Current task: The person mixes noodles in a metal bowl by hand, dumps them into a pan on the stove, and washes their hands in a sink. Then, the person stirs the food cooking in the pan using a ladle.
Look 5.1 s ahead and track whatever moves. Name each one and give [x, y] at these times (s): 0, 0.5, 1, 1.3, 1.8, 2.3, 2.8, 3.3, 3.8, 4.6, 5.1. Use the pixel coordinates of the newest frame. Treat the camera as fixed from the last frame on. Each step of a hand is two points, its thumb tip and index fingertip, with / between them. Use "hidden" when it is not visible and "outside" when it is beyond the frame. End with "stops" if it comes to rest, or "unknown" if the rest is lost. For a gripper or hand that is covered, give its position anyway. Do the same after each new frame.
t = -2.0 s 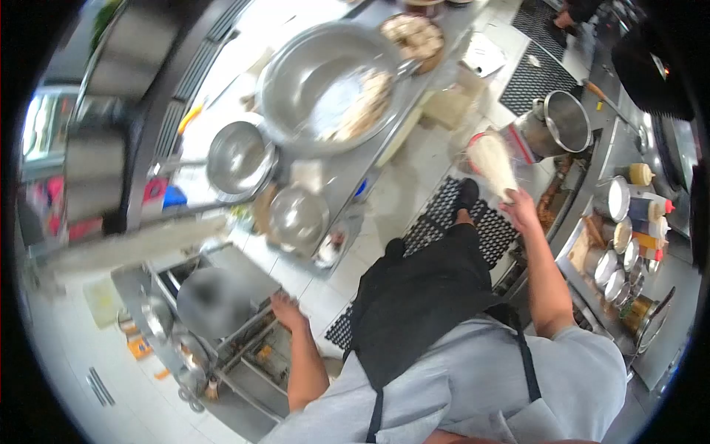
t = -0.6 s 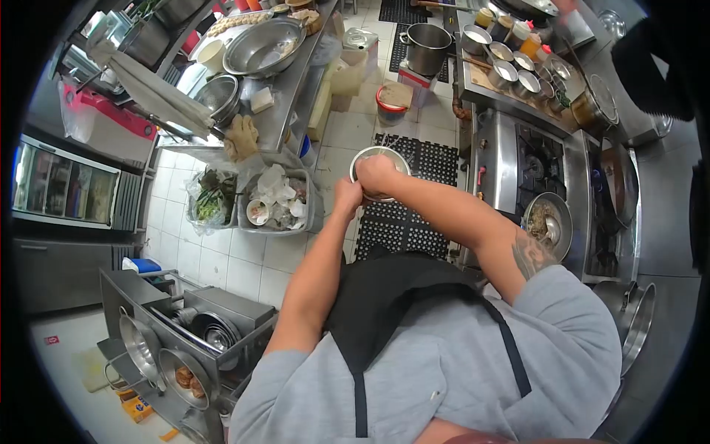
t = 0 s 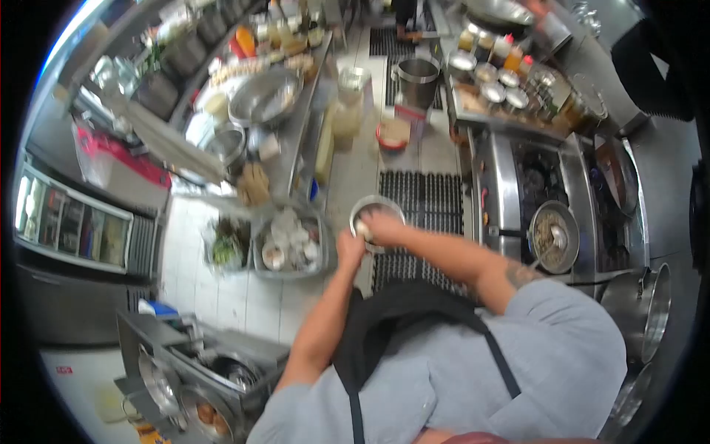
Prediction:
bundle of pale noodles: [366, 229] [338, 220] [286, 225] [271, 226] [288, 221] [288, 226] [280, 226] [288, 232] [287, 232] [282, 229] [286, 236]
small metal bowl: [377, 223] [351, 217] [309, 219] [299, 218] [318, 214] [315, 223] [312, 219] [317, 224] [316, 222] [317, 219] [322, 227]
left hand: [360, 234]/[362, 232] [334, 228]/[335, 227] [280, 235]/[283, 232] [266, 236]/[270, 231] [276, 235]/[280, 235] [272, 239]/[277, 236] [273, 239]/[276, 236] [280, 244]/[283, 240] [280, 243]/[284, 237] [274, 240]/[277, 235] [277, 243]/[283, 241]
right hand: [371, 237]/[366, 219] [334, 227]/[331, 208] [284, 231]/[286, 215] [277, 235]/[277, 217] [294, 232]/[296, 214] [287, 232]/[296, 223] [279, 239]/[290, 223] [292, 237]/[295, 226] [286, 243]/[296, 228] [285, 240]/[284, 213] [294, 243]/[293, 230]

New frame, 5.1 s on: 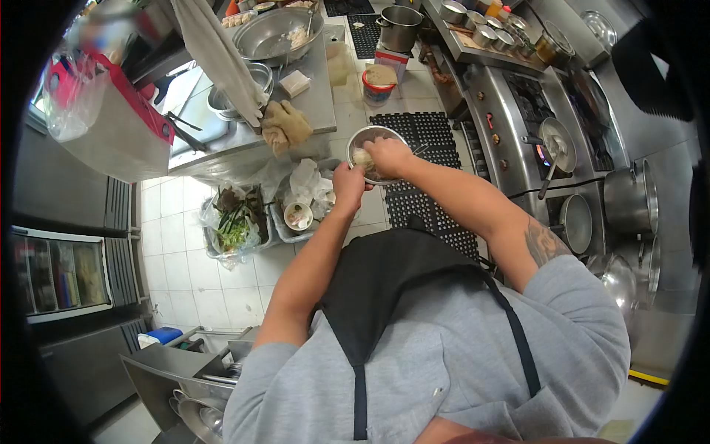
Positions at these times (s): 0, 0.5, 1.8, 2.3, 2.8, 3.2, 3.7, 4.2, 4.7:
bundle of pale noodles: [365, 160] [361, 149] [350, 159] [344, 177] [342, 171] [342, 178] [339, 163] [342, 165] [342, 174]
small metal bowl: [378, 154] [367, 145] [352, 150] [357, 166] [346, 162] [351, 166] [346, 152] [360, 161] [348, 162]
left hand: [361, 168]/[363, 165] [355, 162]/[357, 160] [332, 163]/[334, 161] [339, 177]/[339, 175] [324, 172]/[326, 169] [330, 178]/[330, 180] [325, 168]/[327, 167] [338, 173]/[342, 171] [327, 178]/[330, 174]
right hand: [378, 165]/[373, 150] [354, 146]/[370, 126] [359, 166]/[332, 144] [345, 183]/[344, 165] [350, 179]/[325, 157] [338, 181]/[337, 169] [346, 169]/[333, 148] [349, 176]/[349, 158] [347, 184]/[328, 165]

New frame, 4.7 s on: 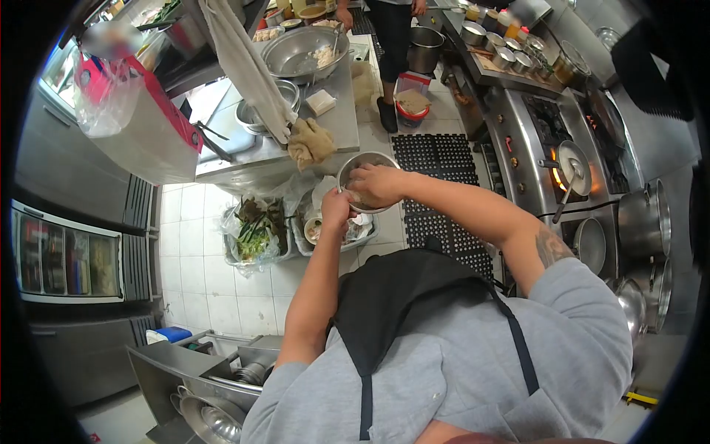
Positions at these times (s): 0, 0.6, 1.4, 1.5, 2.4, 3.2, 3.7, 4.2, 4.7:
bundle of pale noodles: [364, 193] [365, 193] [359, 192] [361, 191] [380, 173] [480, 174] [494, 198] [495, 215] [500, 203]
small metal bowl: [369, 182] [374, 183] [376, 192] [374, 190] [384, 161] [474, 174] [495, 199] [497, 216] [504, 205]
left hand: [349, 196]/[352, 192] [353, 197]/[353, 195] [353, 202]/[351, 204] [351, 201]/[352, 201] [362, 171]/[363, 171] [461, 162]/[462, 164] [508, 150]/[503, 159] [517, 163]/[511, 163] [517, 165]/[511, 163]
right hand: [367, 203]/[351, 184] [362, 192]/[363, 174] [366, 204]/[367, 189] [368, 206]/[365, 185] [371, 155]/[375, 151] [489, 173]/[496, 172] [506, 202]/[504, 212] [507, 215]/[503, 226] [513, 204]/[509, 214]

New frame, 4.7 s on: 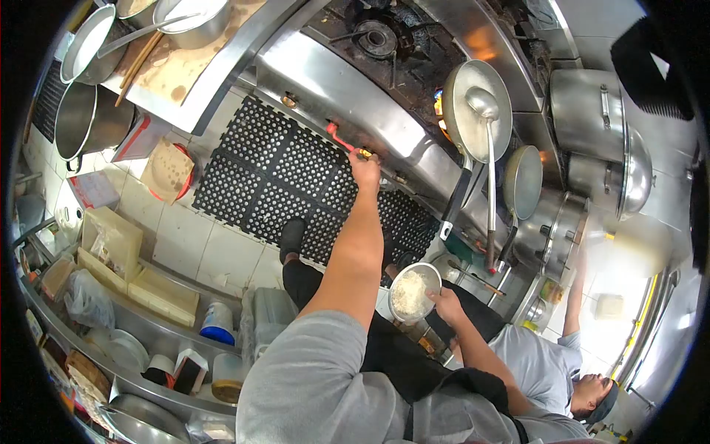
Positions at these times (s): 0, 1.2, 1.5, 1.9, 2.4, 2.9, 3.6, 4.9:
bundle of pale noodles: [409, 293] [408, 331] [409, 345] [383, 353] [388, 393] [375, 414] [377, 431] [368, 412]
small metal bowl: [415, 292] [423, 327] [411, 334] [399, 348] [398, 382] [380, 403] [376, 419] [379, 409]
left hand: [376, 155]/[361, 149] [405, 343]/[407, 340] [393, 356]/[394, 349] [384, 369]/[382, 363] [382, 403]/[380, 396] [366, 420]/[364, 415] [362, 429]/[361, 423] [368, 420]/[366, 419]
right hand: [427, 291]/[428, 296] [407, 338]/[410, 323] [413, 350]/[412, 337] [386, 355]/[384, 348] [388, 392]/[387, 391] [378, 415]/[376, 408] [384, 428]/[369, 434] [371, 413]/[365, 411]

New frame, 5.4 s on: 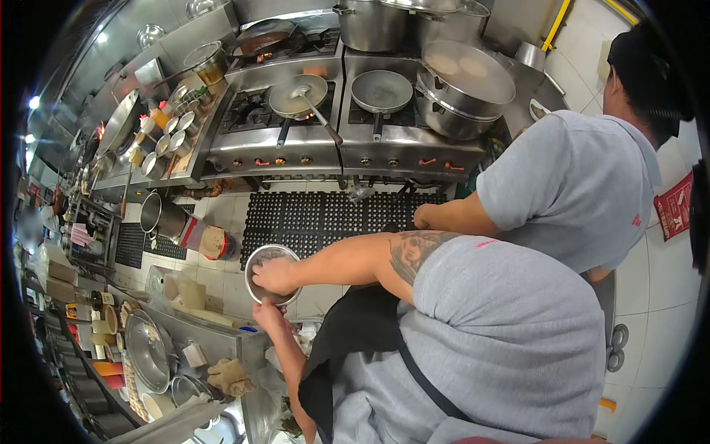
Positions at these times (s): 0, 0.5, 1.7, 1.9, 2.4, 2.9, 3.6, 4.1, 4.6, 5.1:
bundle of pale noodles: [267, 284] [265, 287] [268, 288] [268, 288] [271, 287] [292, 265] [292, 208] [288, 193] [286, 202] [280, 198]
small metal bowl: [274, 274] [269, 275] [270, 275] [271, 276] [276, 276] [298, 257] [299, 205] [296, 188] [295, 195] [288, 191]
left hand: [268, 299]/[266, 296] [266, 299]/[263, 295] [266, 299]/[263, 297] [266, 299]/[264, 298] [270, 298]/[268, 294] [289, 274]/[288, 271] [290, 220]/[288, 216] [283, 204]/[281, 200] [280, 211]/[279, 207] [275, 206]/[274, 204]
right hand: [275, 292]/[264, 281] [274, 293]/[261, 285] [277, 293]/[259, 285] [275, 294]/[260, 285] [284, 296]/[268, 291] [294, 273]/[287, 264] [301, 216]/[294, 210] [287, 193]/[285, 186] [287, 206]/[283, 199] [285, 204]/[278, 197]

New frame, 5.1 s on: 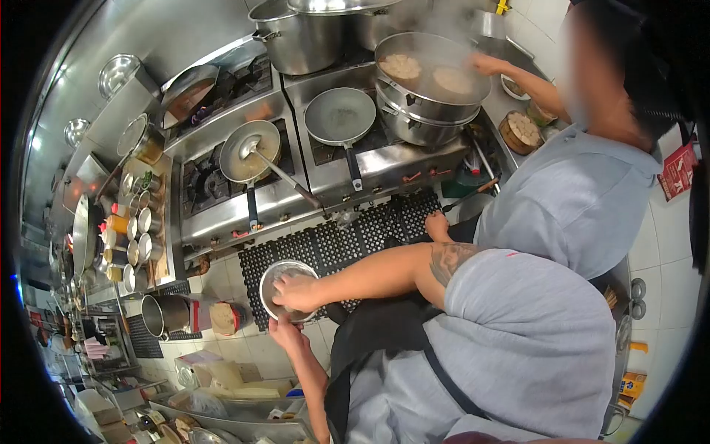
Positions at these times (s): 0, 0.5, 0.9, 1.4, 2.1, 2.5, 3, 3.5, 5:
bundle of pale noodles: [285, 302] [286, 299] [289, 294] [293, 296] [280, 278] [274, 278] [289, 276] [282, 276] [277, 293]
small metal bowl: [290, 291] [290, 289] [289, 285] [292, 282] [277, 276] [274, 272] [287, 270] [280, 274] [276, 290]
left hand: [284, 314]/[282, 311] [284, 312]/[281, 309] [283, 305]/[281, 302] [284, 304]/[285, 300] [270, 296]/[272, 290] [267, 291]/[269, 287] [279, 290]/[280, 287] [274, 295]/[276, 291] [269, 311]/[270, 304]
right hand: [293, 307]/[282, 301] [297, 303]/[278, 297] [296, 303]/[285, 296] [296, 299]/[281, 289] [282, 272]/[265, 272] [274, 269]/[255, 270] [289, 277]/[277, 271] [289, 262]/[287, 260] [285, 278]/[280, 281]

